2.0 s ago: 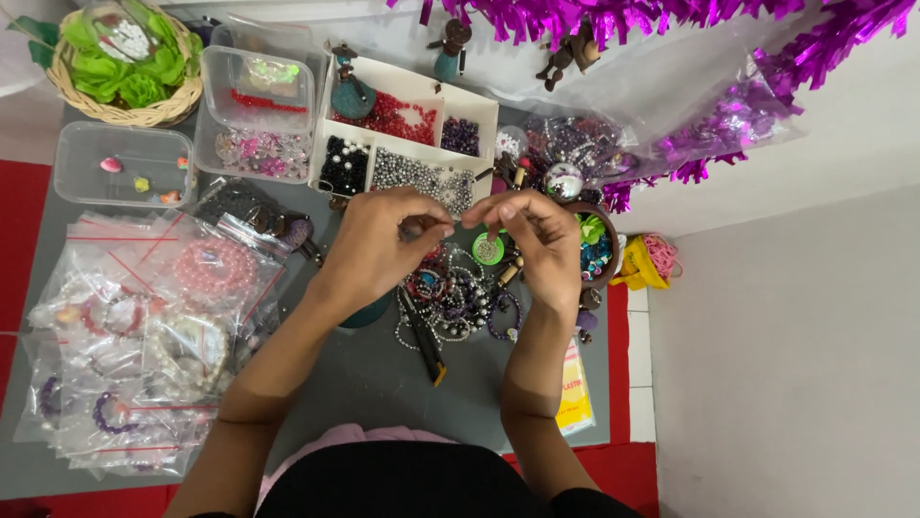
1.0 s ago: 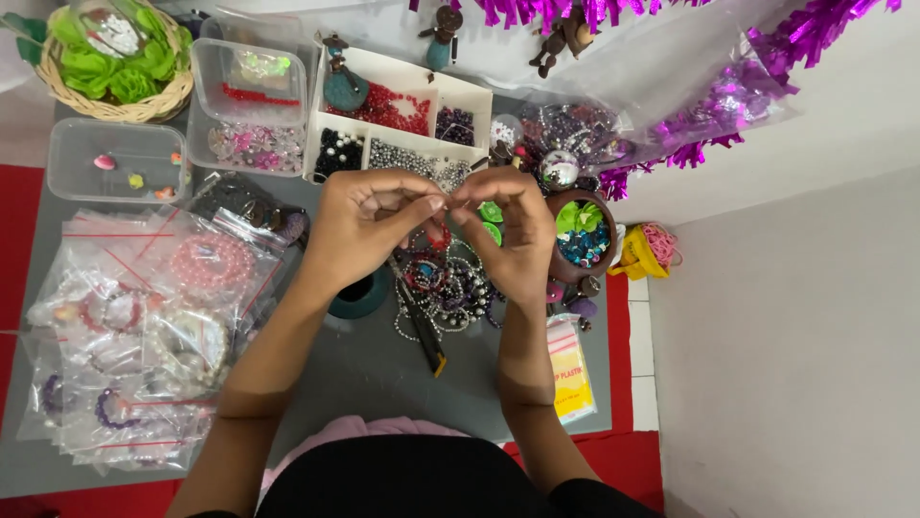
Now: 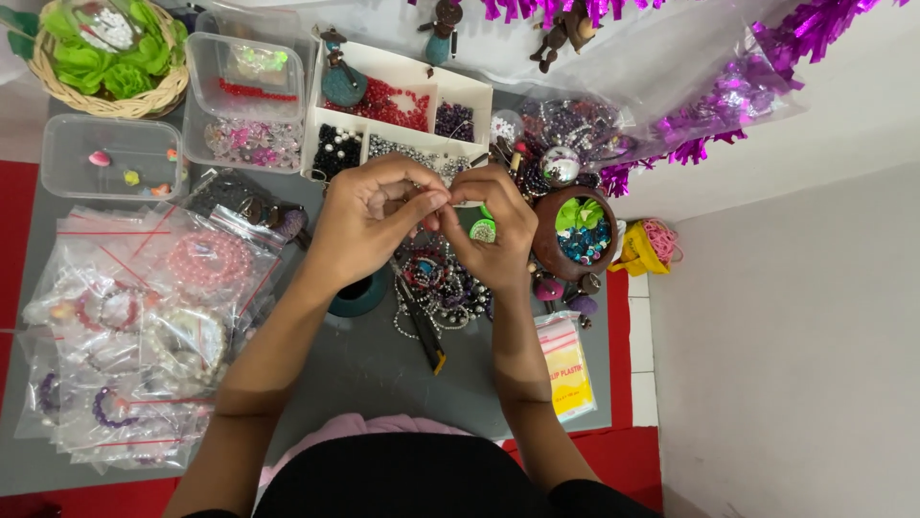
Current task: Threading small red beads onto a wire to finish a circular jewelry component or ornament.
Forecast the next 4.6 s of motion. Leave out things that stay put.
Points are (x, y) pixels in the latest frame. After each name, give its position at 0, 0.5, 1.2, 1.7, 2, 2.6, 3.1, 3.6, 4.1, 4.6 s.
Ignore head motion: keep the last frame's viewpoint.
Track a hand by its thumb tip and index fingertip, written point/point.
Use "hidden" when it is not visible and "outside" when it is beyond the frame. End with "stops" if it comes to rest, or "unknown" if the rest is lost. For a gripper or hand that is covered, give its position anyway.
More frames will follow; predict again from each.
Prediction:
red bead bracelet with charm: (433, 224) (433, 218) (437, 219) (422, 243) (428, 228) (428, 195) (426, 212) (406, 190) (443, 215) (442, 246)
left hand: (440, 193)/(448, 193) (436, 183)/(441, 185) (441, 193)/(444, 192) (439, 200)/(443, 201) (436, 193)/(439, 194) (419, 176)/(422, 178) (405, 164)/(412, 164) (384, 147)/(385, 148) (420, 175)/(421, 177) (463, 190)/(457, 203)
right hand: (441, 195)/(447, 198) (444, 185)/(452, 198) (437, 206)/(454, 181) (436, 227)/(440, 189) (436, 219)/(439, 194) (468, 185)/(467, 186) (491, 191)/(488, 194) (498, 192)/(493, 196) (537, 199)/(538, 201) (512, 230)/(490, 252)

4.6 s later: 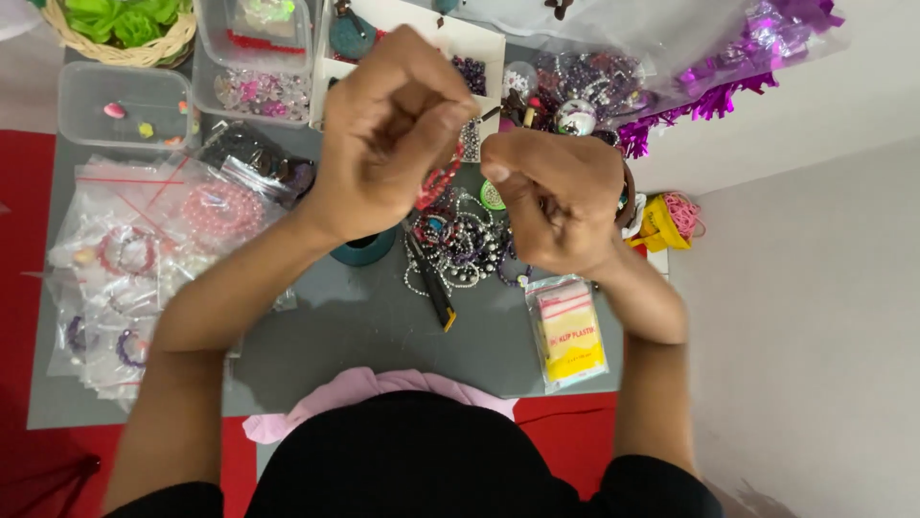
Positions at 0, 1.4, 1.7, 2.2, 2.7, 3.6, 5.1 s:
red bead bracelet with charm: (441, 176) (397, 225) (408, 219) hidden hidden (427, 187) (387, 140)
black and yellow utility knife: (434, 286) (434, 286) (434, 286) (434, 286) (434, 286) (434, 286) (417, 272)
left hand: (461, 108)/(455, 122) (367, 104)/(379, 118) (385, 119)/(390, 132) (434, 151)/(437, 147) (488, 172)/(484, 172) (453, 181)/(447, 173) (401, 122)/(400, 130)
right hand: (516, 164)/(492, 185) (417, 201)/(423, 169) (432, 193)/(430, 187) (417, 189)/(420, 180) (420, 182)/(417, 180) (473, 175)/(472, 174) (426, 287)/(422, 261)

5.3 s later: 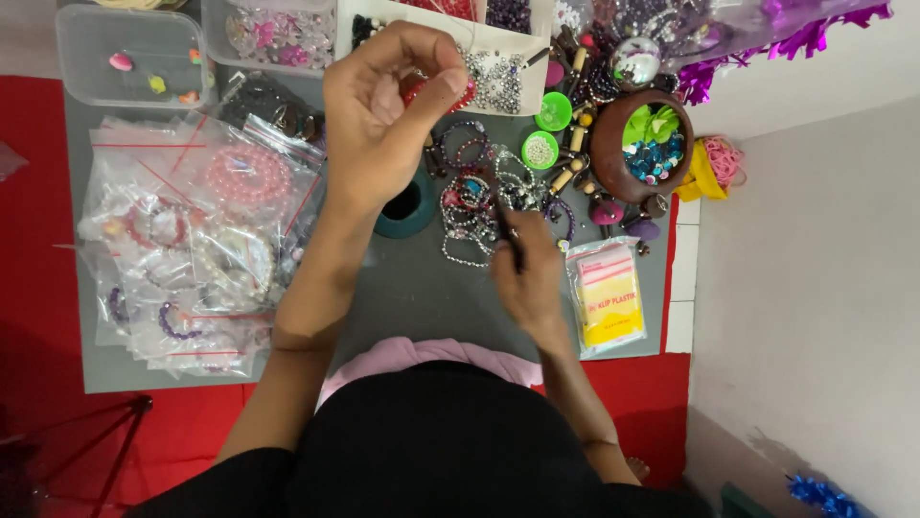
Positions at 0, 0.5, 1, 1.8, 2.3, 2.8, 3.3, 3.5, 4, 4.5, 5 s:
red bead bracelet with charm: (440, 94) (466, 131) (470, 144) (477, 150) (490, 152) (532, 177) (489, 148) (496, 152) (509, 169) (499, 132) (529, 124)
black and yellow utility knife: (509, 235) (540, 207) (564, 207) (572, 203) (578, 205) (570, 189) (533, 222) (484, 251) (468, 252) (491, 275) (491, 275)
left hand: (462, 69)/(459, 76) (502, 113)/(499, 119) (510, 131)/(506, 134) (526, 159)/(531, 151) (532, 160)/(538, 158) (557, 189)/(553, 189) (526, 164)/(516, 147) (523, 178)/(517, 142) (514, 163)/(509, 131) (475, 126)/(466, 109) (492, 89)/(501, 71)
right hand: (508, 245)/(502, 219) (541, 225)/(540, 188) (565, 226)/(566, 199) (562, 198)/(561, 150) (567, 200)/(554, 164) (584, 197)/(592, 165) (520, 228)/(526, 207) (482, 260)/(485, 242) (457, 264)/(454, 231) (513, 147)/(535, 138) (561, 110)/(586, 101)

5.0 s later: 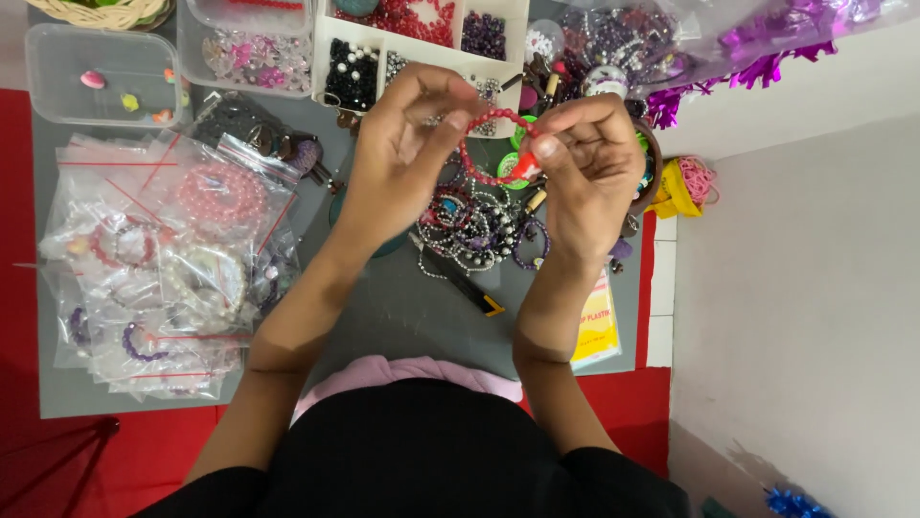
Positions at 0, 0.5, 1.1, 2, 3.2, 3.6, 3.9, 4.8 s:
red bead bracelet with charm: (500, 147) (499, 141) (469, 119) (450, 159) (476, 168) (452, 171) (446, 209) (471, 173)
left hand: (464, 114)/(472, 98) (481, 168)/(501, 115) (447, 163)/(467, 88) (461, 217)/(465, 143) (453, 170)/(430, 110) (449, 169)/(427, 97) (459, 182)/(446, 121) (469, 167)/(464, 151)
right hand: (531, 134)/(554, 126) (505, 131)/(530, 129) (456, 166)/(471, 156) (472, 173)/(482, 169) (510, 159)/(499, 157) (504, 155)/(459, 147) (476, 184)/(471, 189) (483, 184)/(506, 145)

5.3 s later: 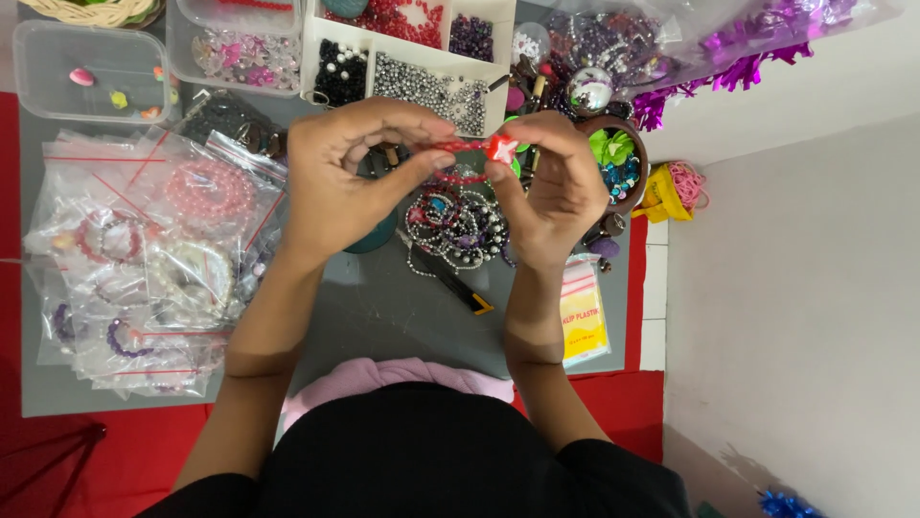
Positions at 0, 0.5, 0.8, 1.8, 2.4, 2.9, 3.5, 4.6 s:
red bead bracelet with charm: (471, 158) (475, 152) (478, 149) (456, 163) (463, 152) (460, 158) (438, 151) (459, 165)
left hand: (454, 158)/(446, 127) (444, 169)/(438, 124) (427, 167)/(419, 130) (446, 150)/(449, 145) (454, 150)/(450, 144) (440, 162)/(436, 126) (419, 125)/(442, 141) (461, 152)/(456, 141)
right hand: (493, 154)/(513, 133) (501, 148)/(528, 120) (501, 140)/(530, 109) (472, 170)/(495, 144) (482, 164)/(492, 138) (497, 153)/(527, 136) (463, 161)/(477, 149) (487, 144)/(477, 140)

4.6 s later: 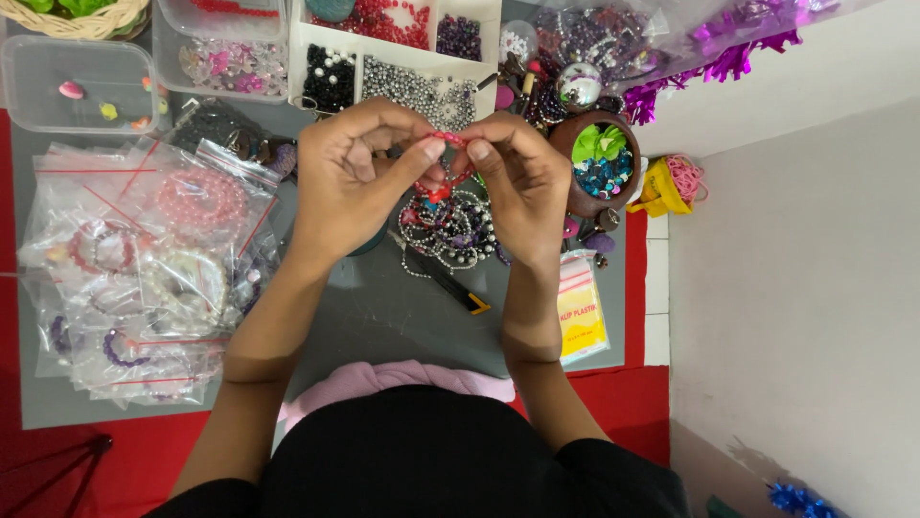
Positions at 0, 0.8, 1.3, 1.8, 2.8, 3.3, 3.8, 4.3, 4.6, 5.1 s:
red bead bracelet with charm: (443, 164) (445, 168) (439, 169) (443, 164) (442, 164) (437, 163) (434, 159) (422, 159) (417, 135) (412, 137)
left hand: (444, 151)/(439, 140) (447, 149)/(445, 140) (441, 142)/(441, 142) (442, 143)/(449, 141) (440, 143)/(445, 137) (438, 140)/(447, 133) (434, 134)/(439, 137) stops
right hand: (471, 143)/(460, 138) (465, 140)/(460, 131) (454, 142)/(463, 130) (441, 153)/(459, 132) (450, 144)/(460, 140) (442, 146)/(459, 134) (450, 136)/(455, 134) (444, 127)/(445, 127) (437, 124)/(440, 124) (432, 145)/(443, 128)

